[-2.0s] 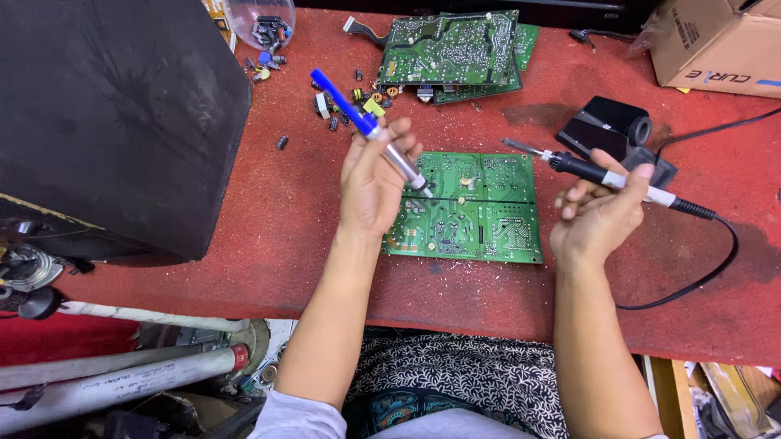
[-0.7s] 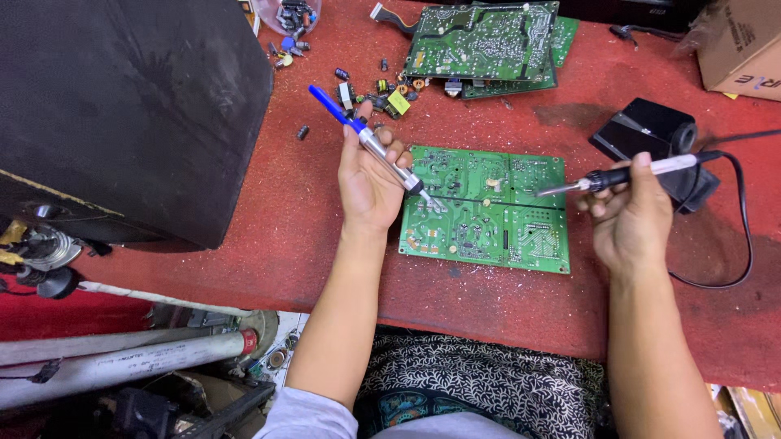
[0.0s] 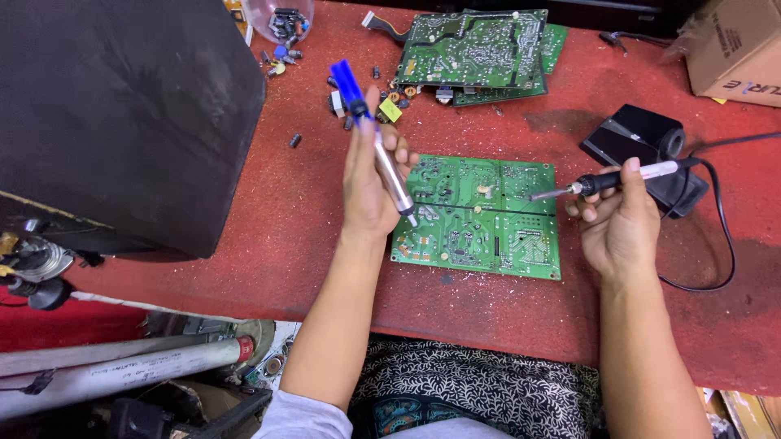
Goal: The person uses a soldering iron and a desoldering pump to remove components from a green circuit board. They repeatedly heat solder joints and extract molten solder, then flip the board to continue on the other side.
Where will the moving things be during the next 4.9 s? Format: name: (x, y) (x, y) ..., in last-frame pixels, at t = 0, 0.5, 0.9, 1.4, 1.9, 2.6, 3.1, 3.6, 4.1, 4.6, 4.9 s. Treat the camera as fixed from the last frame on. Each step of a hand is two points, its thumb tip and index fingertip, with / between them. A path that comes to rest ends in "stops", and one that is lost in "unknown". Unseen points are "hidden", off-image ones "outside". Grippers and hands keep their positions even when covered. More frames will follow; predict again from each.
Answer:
blue and silver desoldering pump: (375, 144) (410, 127) (406, 144) (424, 152) (440, 154) (449, 147) stops
white and black soldering iron: (614, 179) (620, 176) (636, 184) (632, 203) (632, 203) (633, 209) (634, 214) (634, 211) (635, 213) (632, 221) (627, 230)
left hand: (367, 123)/(374, 91) (387, 111)/(438, 117) (378, 119)/(425, 127) (392, 138)/(429, 146) (413, 141)/(451, 150) (424, 131)/(465, 140) (431, 137)/(470, 147) stops
right hand: (634, 159)/(605, 177) (637, 160)/(610, 176) (611, 170)/(619, 178) (607, 188)/(605, 198) (600, 190)/(609, 199) (609, 189)/(599, 199) (609, 192)/(602, 210) (612, 191)/(605, 208) (614, 192)/(602, 206) (604, 199)/(598, 214) (599, 206)/(595, 219)

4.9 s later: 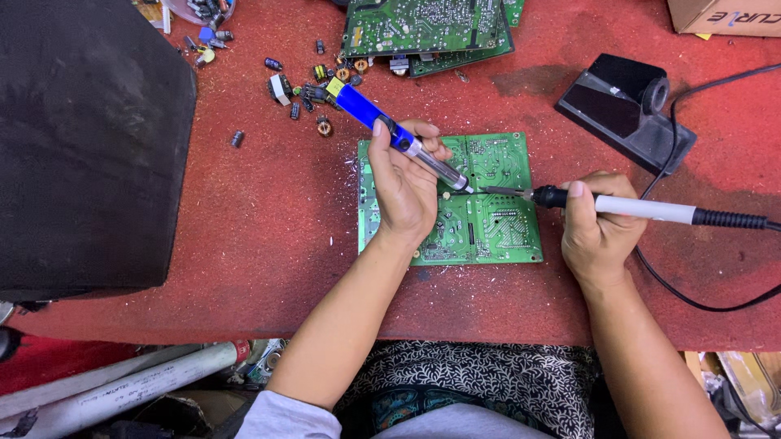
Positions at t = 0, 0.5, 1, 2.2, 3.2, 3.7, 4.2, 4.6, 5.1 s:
blue and silver desoldering pump: (403, 140) (403, 141) (392, 139) stops
white and black soldering iron: (609, 204) (596, 223) (613, 192) (614, 183) (615, 181) (615, 180) (615, 181) (614, 179) (594, 226)
left hand: (377, 127)/(428, 133) (377, 128)/(428, 133) (364, 128)/(415, 129) stops
right hand: (577, 180)/(574, 194) (568, 198)/(565, 209) (589, 168)/(581, 184) (595, 161)/(584, 178) (595, 159)/(584, 180) (595, 159)/(582, 181) (595, 158)/(581, 177) (594, 158)/(580, 180) (563, 198)/(562, 218)

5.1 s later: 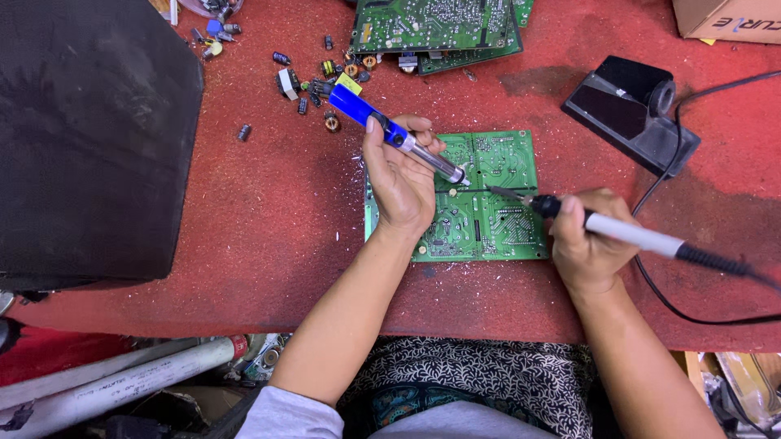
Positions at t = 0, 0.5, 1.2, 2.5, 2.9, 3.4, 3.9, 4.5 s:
white and black soldering iron: (600, 224) (582, 241) (614, 178) (616, 179) (617, 156) (591, 107) (554, 79) (551, 78)
right hand: (571, 196)/(569, 216) (549, 212)/(555, 217) (598, 154)/(589, 179) (598, 155)/(589, 175) (591, 136)/(589, 163) (563, 96)/(566, 125) (525, 80)/(524, 89) (523, 79)/(519, 84)

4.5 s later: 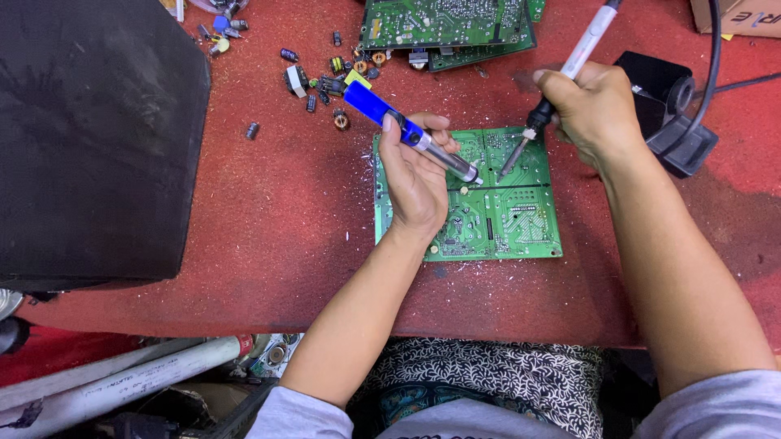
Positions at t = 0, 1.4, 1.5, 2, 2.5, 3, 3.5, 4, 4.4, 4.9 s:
blue and silver desoldering pump: (412, 134) (412, 134) (412, 134) (413, 134) (414, 134) (416, 134) (421, 132) (425, 131) (430, 131) (431, 131)
white and black soldering iron: (567, 73) (599, 105) (597, 104) (591, 104) (591, 105) (595, 113) (597, 114) stops
left hand: (386, 122)/(437, 124) (385, 122)/(437, 124) (386, 123)/(436, 125) (386, 123)/(437, 125) (387, 122)/(438, 125) (384, 122)/(434, 120) (391, 120)/(443, 120) (395, 121)/(447, 121) (401, 120)/(451, 121) (403, 121)/(455, 122)
right hand: (538, 74)/(534, 80) (576, 95)/(585, 116) (574, 93)/(583, 116) (570, 95)/(578, 119) (570, 96)/(579, 121) (575, 102)/(582, 124) stops

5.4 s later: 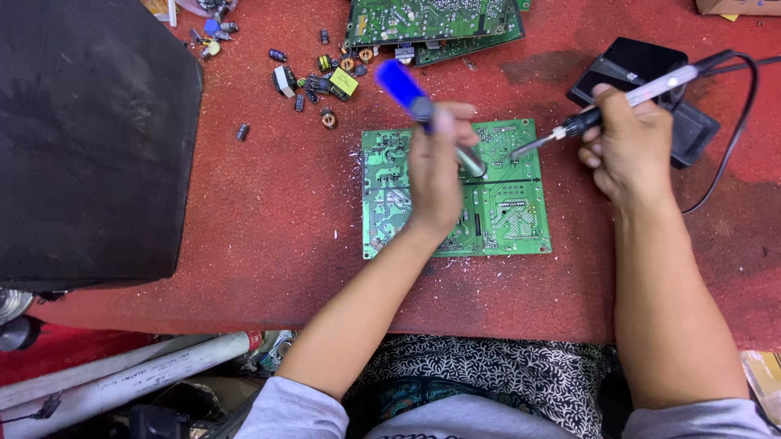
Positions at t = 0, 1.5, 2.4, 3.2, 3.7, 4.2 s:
blue and silver desoldering pump: (432, 118) (400, 139) (394, 155) (393, 128) (399, 124) (402, 126)
white and black soldering iron: (619, 102) (618, 106) (624, 103) (614, 106) (613, 115) (610, 213)
left hand: (440, 120)/(468, 116) (348, 89)/(424, 165) (348, 119)/(419, 181) (359, 114)/(390, 89) (374, 113)/(392, 88) (384, 118)/(397, 92)
right hand: (599, 86)/(606, 113) (595, 89)/(596, 120) (602, 85)/(595, 115) (584, 93)/(584, 120) (579, 102)/(575, 128) (573, 188)/(568, 189)

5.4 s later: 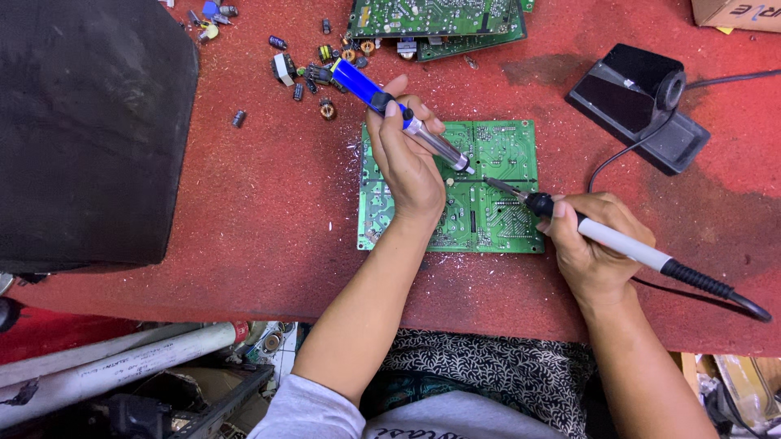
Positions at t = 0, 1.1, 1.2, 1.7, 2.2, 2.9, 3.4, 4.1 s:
blue and silver desoldering pump: (404, 117) (412, 116) (413, 115) (413, 116) (414, 116) (419, 117) (422, 117) (444, 113)
white and black soldering iron: (591, 229) (578, 247) (579, 247) (586, 243) (585, 240) (594, 228) (599, 224) (643, 213)
left hand: (390, 111)/(401, 84) (407, 115)/(413, 84) (409, 115)/(415, 84) (410, 113)/(418, 85) (410, 113)/(418, 85) (418, 116)/(426, 86) (419, 118)/(427, 87) (468, 115)/(461, 86)
right hand: (560, 202)/(559, 206) (551, 215)/(554, 220) (549, 215)/(553, 221) (558, 213)/(557, 217) (557, 211)/(559, 215) (567, 195)/(560, 210) (573, 192)/(566, 198) (623, 183)/(610, 191)

